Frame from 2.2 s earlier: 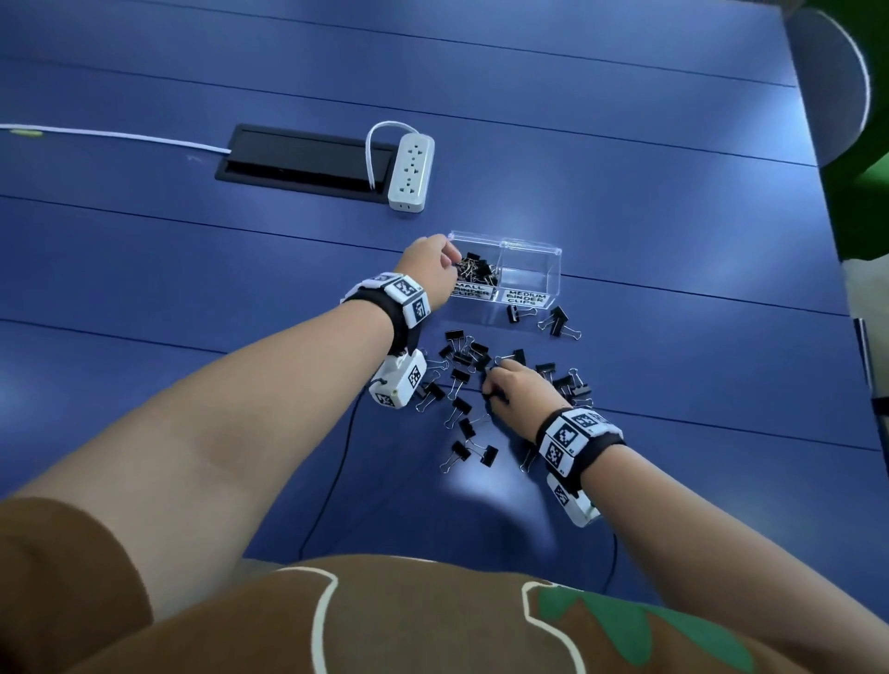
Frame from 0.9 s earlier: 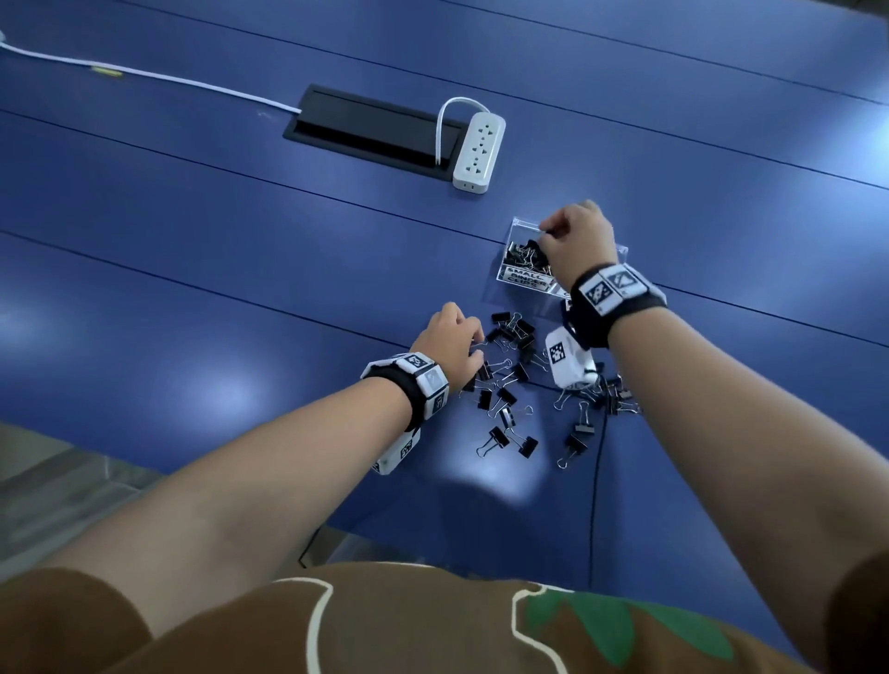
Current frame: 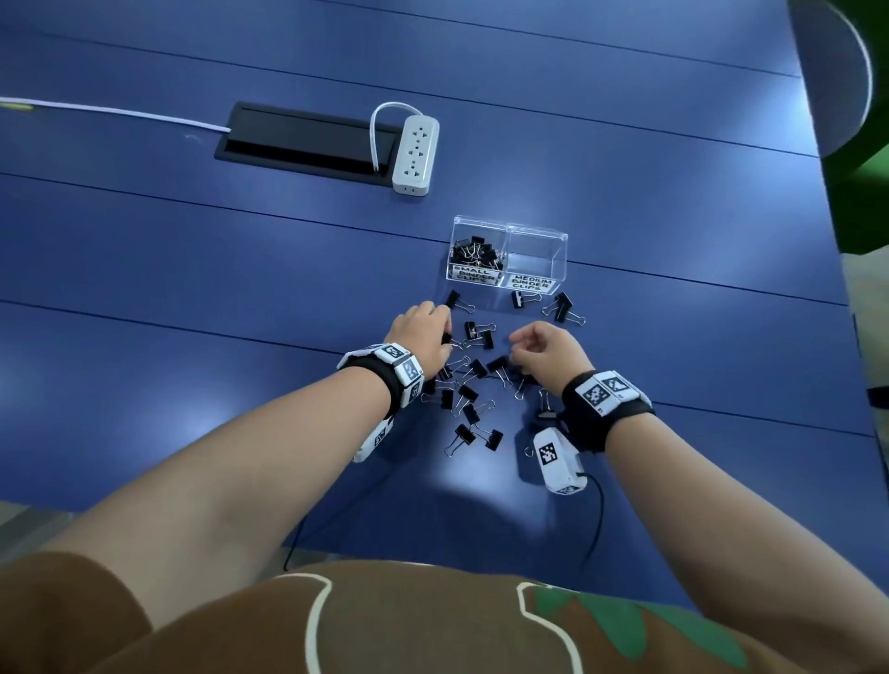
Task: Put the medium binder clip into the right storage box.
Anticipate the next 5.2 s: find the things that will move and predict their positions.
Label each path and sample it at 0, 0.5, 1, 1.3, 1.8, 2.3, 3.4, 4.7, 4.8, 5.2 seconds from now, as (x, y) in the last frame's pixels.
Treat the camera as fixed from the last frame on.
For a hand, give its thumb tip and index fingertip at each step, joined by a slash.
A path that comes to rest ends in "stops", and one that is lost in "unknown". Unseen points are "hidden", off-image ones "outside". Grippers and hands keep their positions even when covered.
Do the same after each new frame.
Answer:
left hand: (449, 342)/(448, 330) (414, 343)/(421, 337) (469, 253)/(478, 247) (470, 240)/(481, 229) (412, 368)/(425, 356) (449, 380)/(447, 365) (415, 352)/(412, 340) (445, 341)/(438, 317) (449, 340)/(442, 319) (453, 343)/(448, 329)
right hand: (515, 354)/(510, 343) (576, 359)/(574, 346) (598, 380)/(584, 374) (573, 416)/(568, 396) (545, 402)/(539, 392) (483, 382)/(473, 381) (472, 402)/(472, 389) (495, 320)/(479, 310) (487, 351)/(473, 332) (492, 357)/(491, 357)

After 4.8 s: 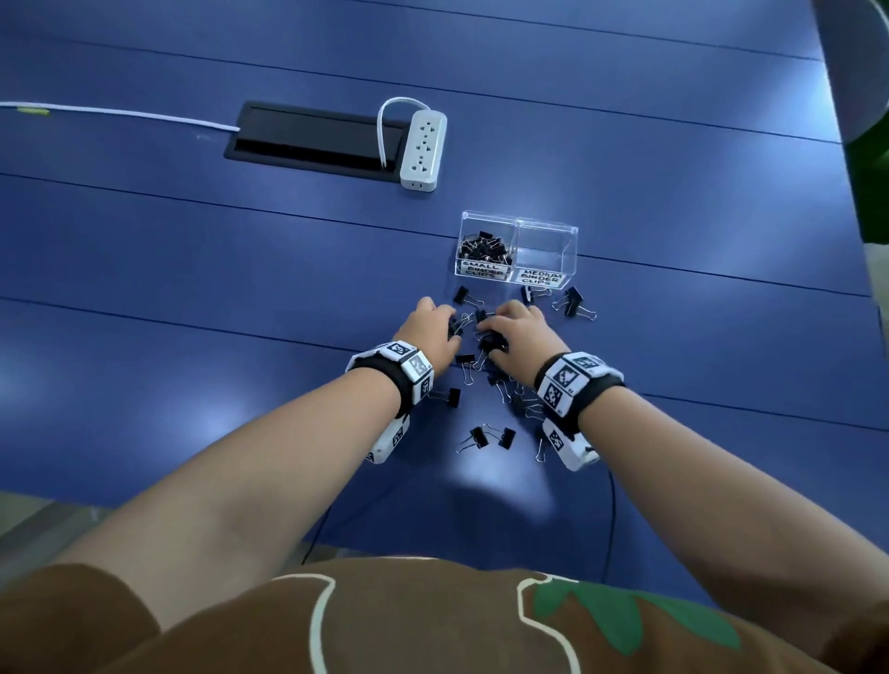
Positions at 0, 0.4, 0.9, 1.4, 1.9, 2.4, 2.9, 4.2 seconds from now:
black binder clip: (572, 307) (572, 307) (572, 307) (572, 307) (572, 307) (572, 307) (570, 326) hidden
left hand: (457, 336)/(450, 314) (462, 339)/(456, 325) (486, 335)/(469, 321) (474, 334)/(457, 327) (496, 303)/(484, 300) (556, 246)/(545, 233) (520, 320)/(536, 293) (524, 257)/(540, 253)
right hand: (496, 346)/(482, 328) (501, 353)/(501, 352) (573, 330)/(557, 330) (528, 367)/(537, 364) (541, 247)/(535, 237) (591, 298)/(586, 281) (560, 335)/(572, 320) (604, 319)/(588, 314)

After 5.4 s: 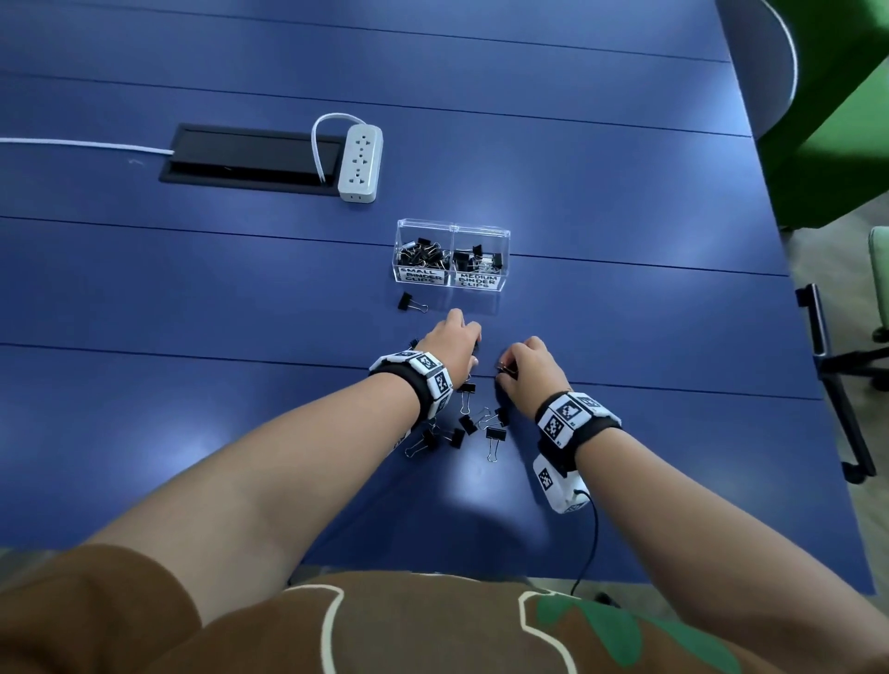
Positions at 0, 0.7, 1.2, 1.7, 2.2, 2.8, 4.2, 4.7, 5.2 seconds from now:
black binder clip: (529, 402) (529, 402) (535, 403) (520, 392) (455, 262) hidden hidden hidden hidden
left hand: (471, 357)/(469, 342) (460, 315)/(471, 300) (471, 239)/(493, 231) (463, 380)/(486, 374) (443, 390)/(450, 388) (385, 356)/(396, 342) (410, 364)/(414, 348) (414, 355)/(423, 334) (415, 351)/(416, 347)
right hand: (503, 372)/(505, 367) (509, 249)/(507, 241) (530, 413)/(518, 393) (524, 403)/(518, 394) (462, 254)/(455, 261) (436, 362)/(430, 344) (468, 365)/(464, 359) (489, 233)/(486, 233) (446, 382)/(435, 356)

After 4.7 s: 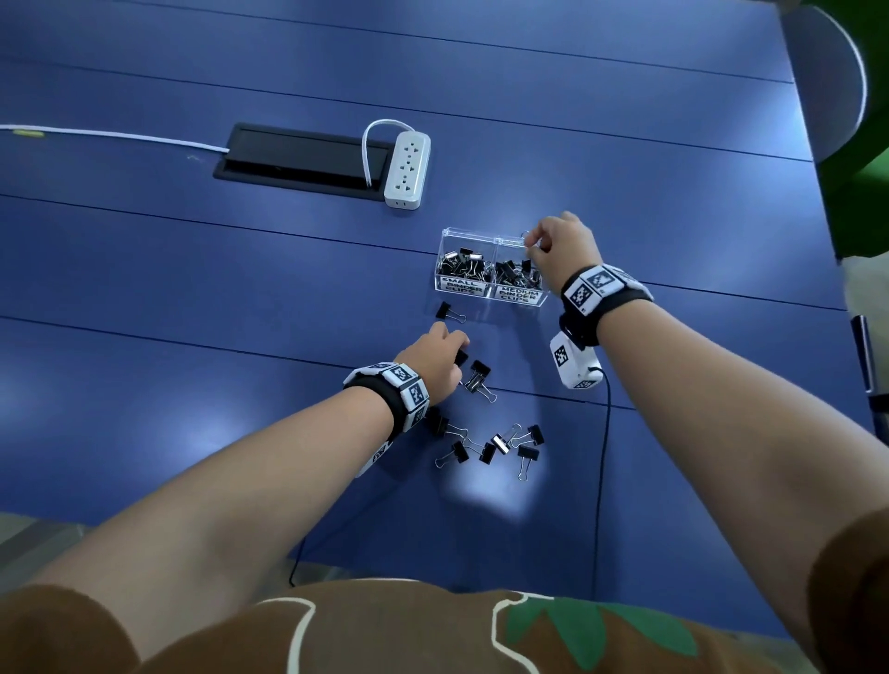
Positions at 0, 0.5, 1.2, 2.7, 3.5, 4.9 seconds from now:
black binder clip: (528, 453) (528, 453) (528, 453) (528, 453) (515, 434) (538, 264)
black binder clip: (535, 435) (535, 435) (535, 435) (544, 419) hidden hidden
left hand: (450, 365)/(460, 344) (450, 361)/(451, 357) (446, 376)/(457, 369) (514, 431)/(503, 413) (490, 431)/(498, 408) (440, 413)/(443, 398)
right hand: (535, 249)/(532, 248) (480, 395)/(470, 368) (522, 304)/(521, 293) (541, 431)/(553, 424) (515, 437)/(519, 422) (531, 266)/(536, 262)

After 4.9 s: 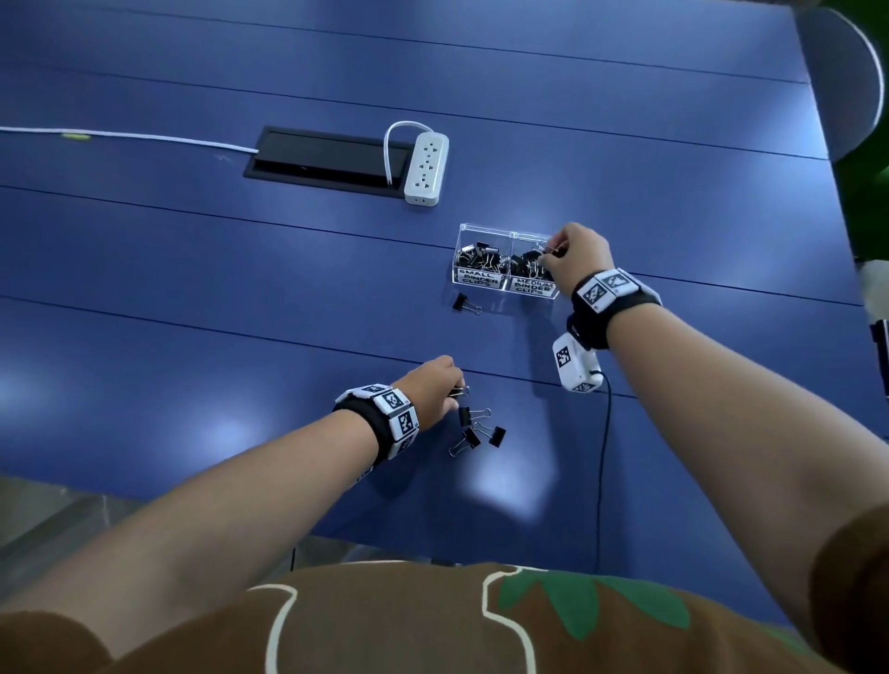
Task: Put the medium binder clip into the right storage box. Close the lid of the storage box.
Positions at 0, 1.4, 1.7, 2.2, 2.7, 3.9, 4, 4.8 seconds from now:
black binder clip: (461, 302) (461, 302) (461, 302) (461, 302) (468, 306) (537, 229) (537, 238) hidden
black binder clip: (471, 438) (471, 438) (453, 425) (423, 404) hidden hidden hidden hidden
black binder clip: (497, 436) (505, 428) (515, 398) (460, 417) (485, 406) hidden hidden hidden
left hand: (457, 399)/(459, 386) (504, 339)/(513, 330) (471, 448)/(476, 432) (426, 415)/(429, 408) (448, 312)/(457, 301) (549, 235)/(546, 223) (548, 247)/(546, 234) (525, 258)/(531, 250)
right hand: (546, 257)/(551, 254) (504, 442)/(501, 424) (513, 414)/(516, 402) (461, 423)/(452, 399) (492, 409)/(487, 405) (569, 250)/(561, 249) (575, 245)/(567, 246) (556, 251)/(546, 249)

